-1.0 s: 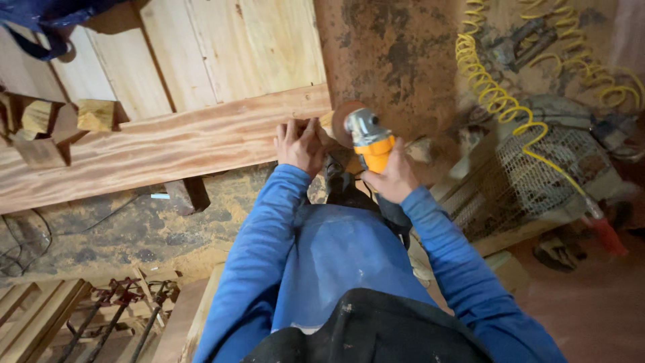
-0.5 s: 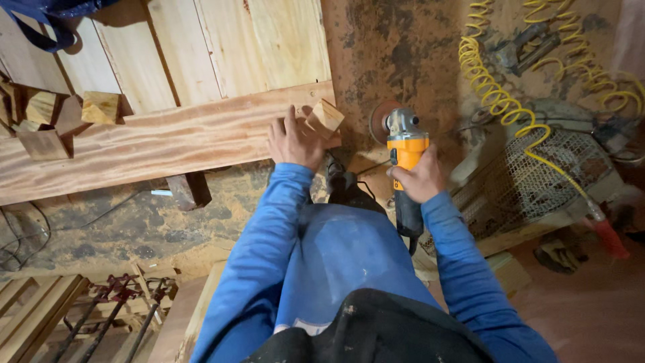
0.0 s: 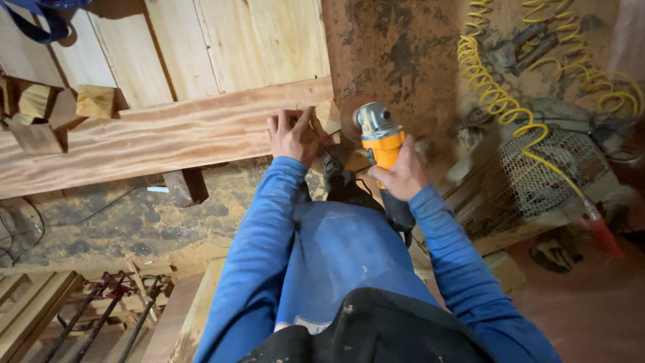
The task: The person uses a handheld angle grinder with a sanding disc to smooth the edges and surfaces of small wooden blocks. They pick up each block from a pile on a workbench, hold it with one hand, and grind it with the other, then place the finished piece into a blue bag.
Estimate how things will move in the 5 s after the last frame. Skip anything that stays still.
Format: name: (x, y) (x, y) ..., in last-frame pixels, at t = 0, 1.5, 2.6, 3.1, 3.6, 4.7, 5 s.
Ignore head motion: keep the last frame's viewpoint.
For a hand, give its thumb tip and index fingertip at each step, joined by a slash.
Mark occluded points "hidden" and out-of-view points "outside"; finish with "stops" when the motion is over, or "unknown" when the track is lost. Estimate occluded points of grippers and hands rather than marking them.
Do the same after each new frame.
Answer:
orange and black angle grinder: (387, 155) (376, 155) (410, 171) (388, 178) (384, 167) (396, 188) (395, 184)
left hand: (323, 140)/(312, 109) (316, 132)/(322, 106) (336, 138)/(319, 104) (332, 140)/(328, 113) (332, 141)/(328, 120) (323, 135)/(312, 111) (331, 138)/(328, 111)
right hand: (372, 169)/(398, 139) (364, 168)/(388, 142) (407, 172)/(398, 157) (391, 171)/(375, 174) (386, 161)/(371, 165) (396, 181)/(383, 184) (398, 178)/(383, 179)

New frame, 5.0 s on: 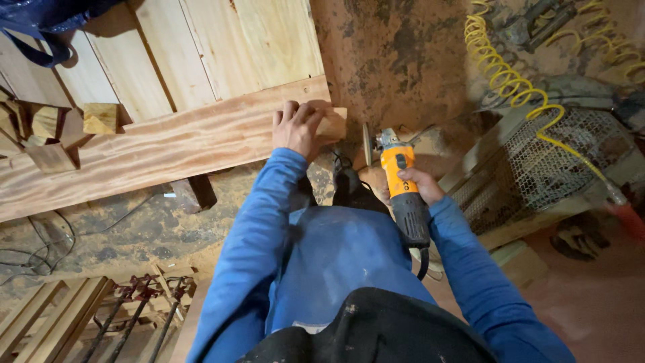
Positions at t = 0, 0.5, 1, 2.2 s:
orange and black angle grinder: (401, 179) (388, 173) (387, 159) (398, 174)
right hand: (403, 173)/(389, 175) (391, 167)/(376, 171) (388, 153)/(371, 155) (400, 168)/(385, 174)

